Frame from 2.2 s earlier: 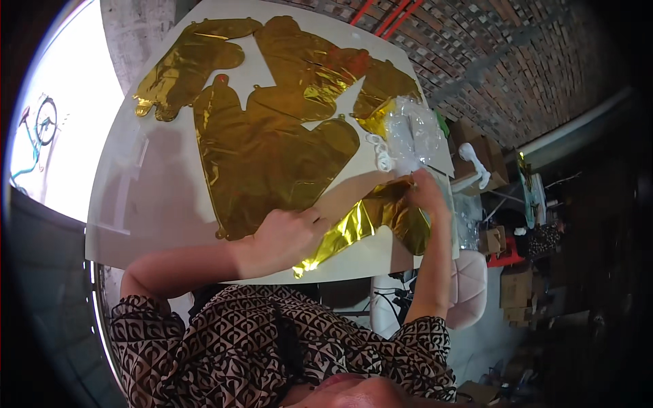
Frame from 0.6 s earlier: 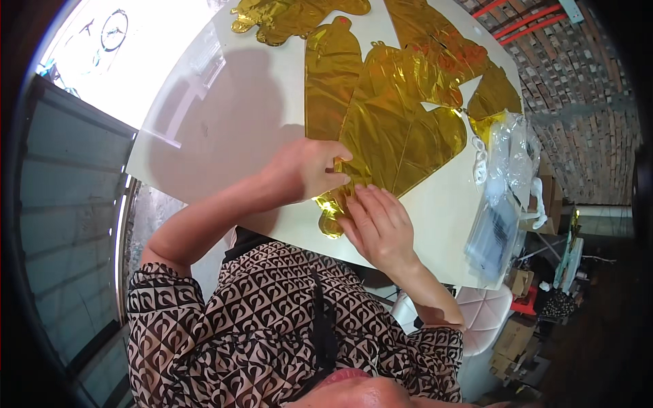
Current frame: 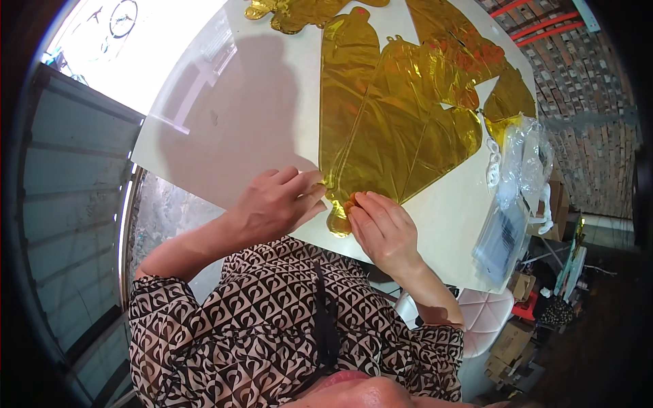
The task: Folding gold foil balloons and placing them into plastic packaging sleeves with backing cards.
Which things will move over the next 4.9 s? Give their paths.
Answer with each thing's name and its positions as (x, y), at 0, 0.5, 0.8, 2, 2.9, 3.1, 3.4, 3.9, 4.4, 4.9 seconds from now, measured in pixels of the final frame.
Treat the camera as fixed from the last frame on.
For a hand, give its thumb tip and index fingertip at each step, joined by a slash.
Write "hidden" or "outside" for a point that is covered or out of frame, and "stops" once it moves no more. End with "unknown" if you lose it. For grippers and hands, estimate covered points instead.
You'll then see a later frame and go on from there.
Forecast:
gold foil balloon: (398, 133) (397, 132) (399, 130) (404, 122) (402, 129) (406, 133) (408, 135) (407, 137) (406, 141) (402, 146)
gold foil balloon: (341, 92) (341, 92) (341, 92) (343, 84) (356, 102) (372, 109) (382, 120) (377, 121) (364, 134) (361, 146)
left hand: (318, 209)/(321, 191) (317, 206)/(319, 189) (316, 207)/(318, 191) (336, 71)/(334, 44) (374, 58)/(377, 44) (378, 84)/(388, 68) (389, 109)/(401, 102) (386, 104)/(403, 90) (391, 124)/(410, 105) (390, 137)/(411, 110)
right hand: (357, 216)/(358, 209) (348, 222)/(351, 212) (344, 225)/(346, 210) (335, 195)/(337, 163) (335, 201)/(335, 169) (340, 199)/(338, 171) (347, 186)/(342, 168) (343, 187)/(338, 172) (338, 215)/(336, 189) (343, 226)/(341, 197)

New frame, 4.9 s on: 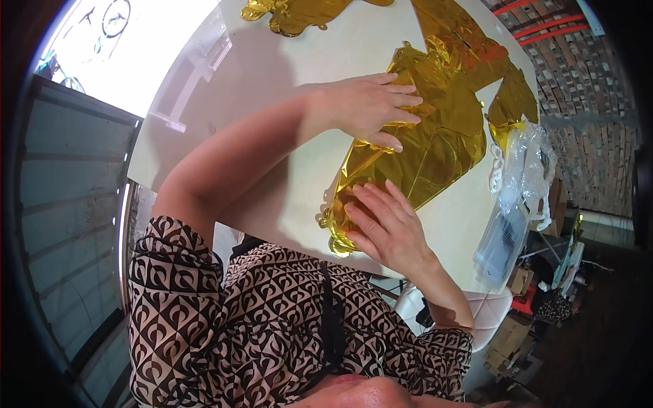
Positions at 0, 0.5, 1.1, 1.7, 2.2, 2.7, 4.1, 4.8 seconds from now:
gold foil balloon: (408, 155) (404, 158) (415, 145) (416, 143) (416, 149) (412, 152) (415, 151) (403, 152)
gold foil balloon: (367, 155) (366, 158) (377, 141) (391, 130) (392, 136) (382, 146) (380, 143) (369, 145)
left hand: (396, 145)/(416, 116) (398, 148)/(418, 117) (377, 127)/(394, 102) (370, 138)/(391, 110) (376, 143)/(402, 115) (393, 120)/(407, 109) (404, 121)/(421, 105) (406, 122)/(425, 111)
right hand: (349, 235)/(348, 208) (337, 237)/(335, 211) (331, 237)/(334, 209) (323, 238)/(329, 212) (321, 241)/(326, 217) (316, 264)/(317, 212) (308, 264)/(316, 216) (470, 138)/(475, 144)

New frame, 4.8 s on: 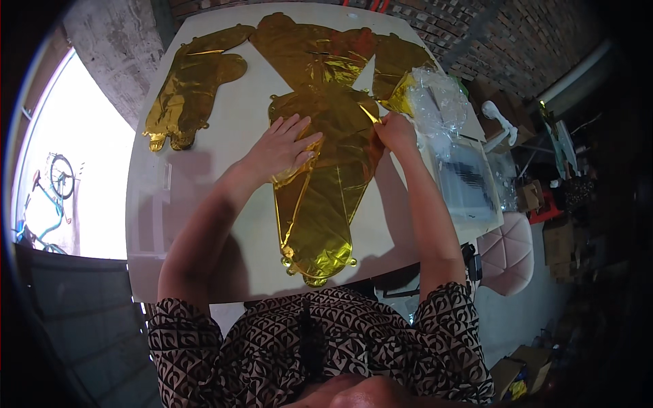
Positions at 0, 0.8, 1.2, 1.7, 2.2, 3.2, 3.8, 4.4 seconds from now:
gold foil balloon: (326, 175) (317, 185) stops
left hand: (308, 153)/(318, 134) (309, 154)/(309, 145) (307, 154)/(310, 141) (306, 152)/(312, 141) (308, 153)/(317, 139) (311, 156)/(317, 134) (306, 158)/(307, 112) (308, 153)/(304, 104)
right hand: (375, 125)/(385, 125) (323, 110)/(332, 91) (342, 151)/(349, 126) (348, 100)/(367, 87) (349, 123)/(356, 103) (332, 114)/(333, 93) (321, 128)/(320, 105) (326, 134)/(323, 110)

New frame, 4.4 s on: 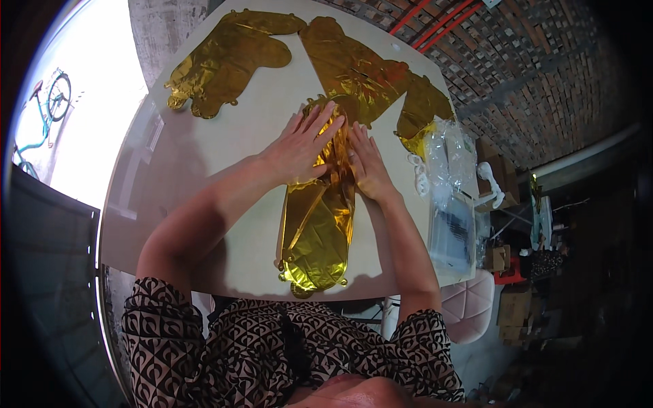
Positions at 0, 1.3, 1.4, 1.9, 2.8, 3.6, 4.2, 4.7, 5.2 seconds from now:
left hand: (325, 164)/(340, 117) (322, 163)/(324, 156) (323, 163)/(326, 154) (322, 164)/(326, 152) (333, 141)/(346, 124) (334, 148)/(344, 131) (331, 149)/(340, 128) (331, 149)/(340, 130) (331, 126)/(333, 111)
right hand: (348, 152)/(350, 127) (351, 229)/(354, 195) (348, 235)/(350, 200) (335, 298)/(321, 263) (332, 165)/(347, 138) (363, 311)/(341, 279) (343, 137)/(352, 115) (364, 131)/(377, 110) unknown

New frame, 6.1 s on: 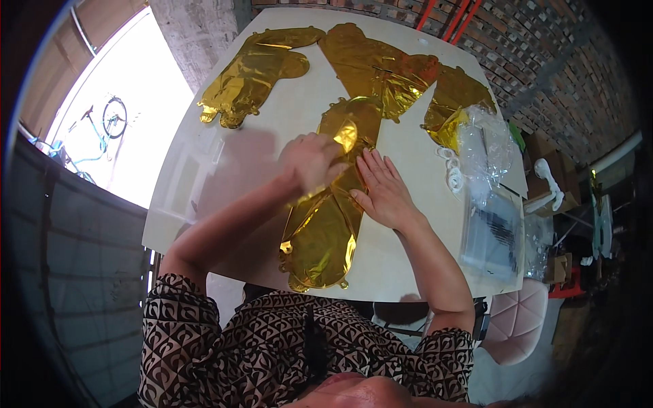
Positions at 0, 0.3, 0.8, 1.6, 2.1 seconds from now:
left hand: (338, 160)/(331, 147) (338, 162)/(335, 154) (335, 152)/(337, 146) (341, 154)/(355, 139) (344, 152)/(358, 138)

